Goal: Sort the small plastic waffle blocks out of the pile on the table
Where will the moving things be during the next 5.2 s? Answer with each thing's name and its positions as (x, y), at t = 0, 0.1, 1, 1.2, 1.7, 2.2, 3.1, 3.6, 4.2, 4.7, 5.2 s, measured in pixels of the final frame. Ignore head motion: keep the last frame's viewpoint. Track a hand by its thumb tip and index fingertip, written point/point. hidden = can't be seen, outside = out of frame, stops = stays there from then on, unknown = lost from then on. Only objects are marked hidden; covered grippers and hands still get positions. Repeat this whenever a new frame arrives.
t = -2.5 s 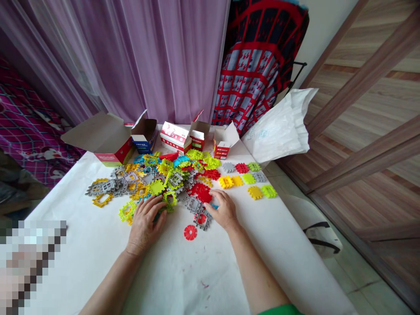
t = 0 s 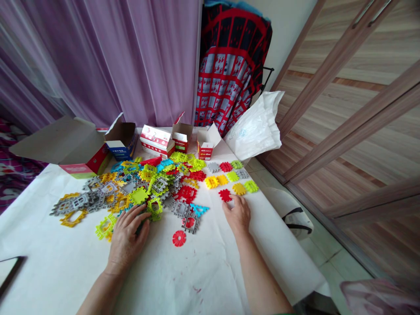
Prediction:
red four-pane waffle block: (186, 193) (186, 193) (186, 193) (186, 193) (184, 193) (193, 193) (213, 205) (212, 206) (214, 205) (226, 166) (226, 165)
right hand: (225, 201)/(228, 196) (226, 202)/(228, 195) (225, 201)/(222, 197) (209, 201)/(204, 198) (184, 199)/(183, 190) (198, 201)/(200, 193) (221, 211)/(218, 209) (214, 213)/(215, 202) (217, 214)/(218, 199) (229, 175)/(236, 166) (227, 168)/(234, 160)

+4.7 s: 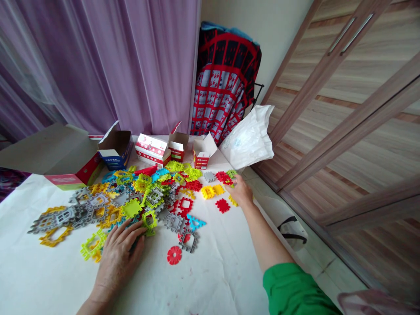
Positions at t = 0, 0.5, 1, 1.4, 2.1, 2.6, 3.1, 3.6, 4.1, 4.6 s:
red square-hole waffle block: (186, 204) (186, 204) (186, 204) (186, 204) (186, 204) (186, 204) (185, 206) (192, 201) (197, 205) (196, 205)
right hand: (226, 185)/(232, 176) (223, 178)/(230, 170) (222, 178)/(229, 169) (222, 179)/(229, 170) (222, 179)/(228, 169) (217, 181)/(215, 180) (191, 212)/(185, 208) (196, 201)/(191, 199) (200, 209)/(202, 206) (194, 211)/(200, 203)

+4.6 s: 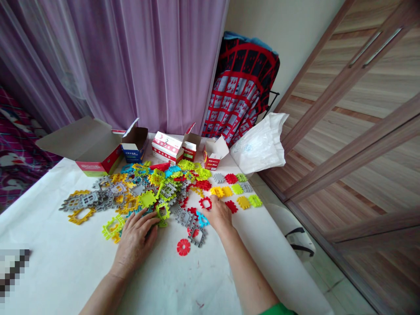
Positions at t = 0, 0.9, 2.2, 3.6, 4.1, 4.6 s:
red square-hole waffle block: (205, 203) (214, 198) (232, 177) stops
right hand: (203, 208)/(209, 201) (216, 206)/(219, 190) (232, 180)/(239, 172) (239, 185)/(234, 186) unknown

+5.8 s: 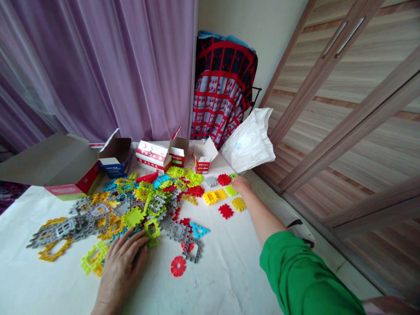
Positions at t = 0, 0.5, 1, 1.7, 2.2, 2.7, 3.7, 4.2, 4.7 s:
red four-pane waffle block: (196, 191) (196, 191) (196, 191) (189, 194) (191, 210) (205, 225) (217, 230) (223, 219) (225, 177)
right hand: (234, 184)/(232, 185) (234, 182)/(230, 181) (203, 207)/(197, 204) (190, 199)/(191, 190) (197, 219)/(192, 203) (211, 228)/(204, 215) (225, 239)/(216, 223) (226, 227)/(226, 213) (227, 179)/(232, 172)

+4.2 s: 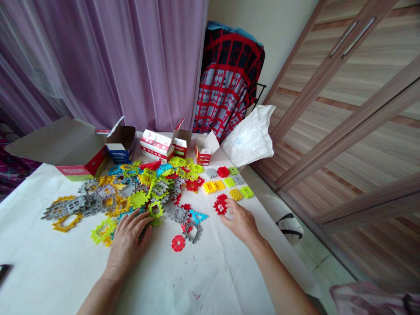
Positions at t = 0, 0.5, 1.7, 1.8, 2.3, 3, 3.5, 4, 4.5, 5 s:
red four-pane waffle block: (220, 207) (224, 170) stops
left hand: (150, 227)/(153, 220) (150, 228)/(152, 220) (150, 228)/(153, 220) (150, 228)/(153, 220) (150, 226)/(153, 219) (148, 229)/(154, 221) (147, 236)/(156, 220) (141, 235)/(145, 218) (144, 237)/(148, 220) (149, 196)/(145, 191)
right hand: (223, 214)/(224, 201) (226, 171)/(232, 165) (223, 174)/(229, 167) (224, 173)/(230, 167) (215, 198)/(211, 198) (203, 214)/(199, 213) (204, 214)/(201, 212) (204, 215)/(200, 213) (209, 212)/(205, 212) (206, 208)/(203, 209)

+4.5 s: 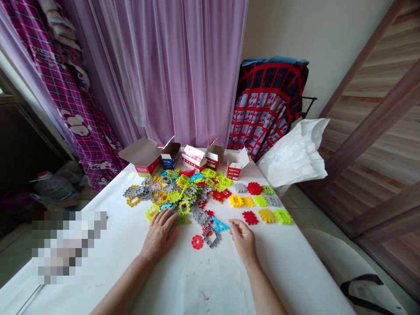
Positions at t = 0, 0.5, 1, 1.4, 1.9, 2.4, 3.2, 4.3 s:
lime green four-pane waffle block: hidden hidden (193, 206) (193, 206) (194, 205) (224, 214) (242, 230) (286, 212)
left hand: (174, 226)/(178, 214) (182, 195)/(180, 190) (180, 215)/(183, 212) (166, 209)/(169, 204) stops
right hand: (230, 222)/(228, 223) (227, 216)/(226, 219) (226, 220)/(224, 222) (209, 218)/(205, 211) (195, 213)/(195, 198) (224, 219)/(229, 210) (245, 239)/(247, 230) (287, 218)/(300, 213)

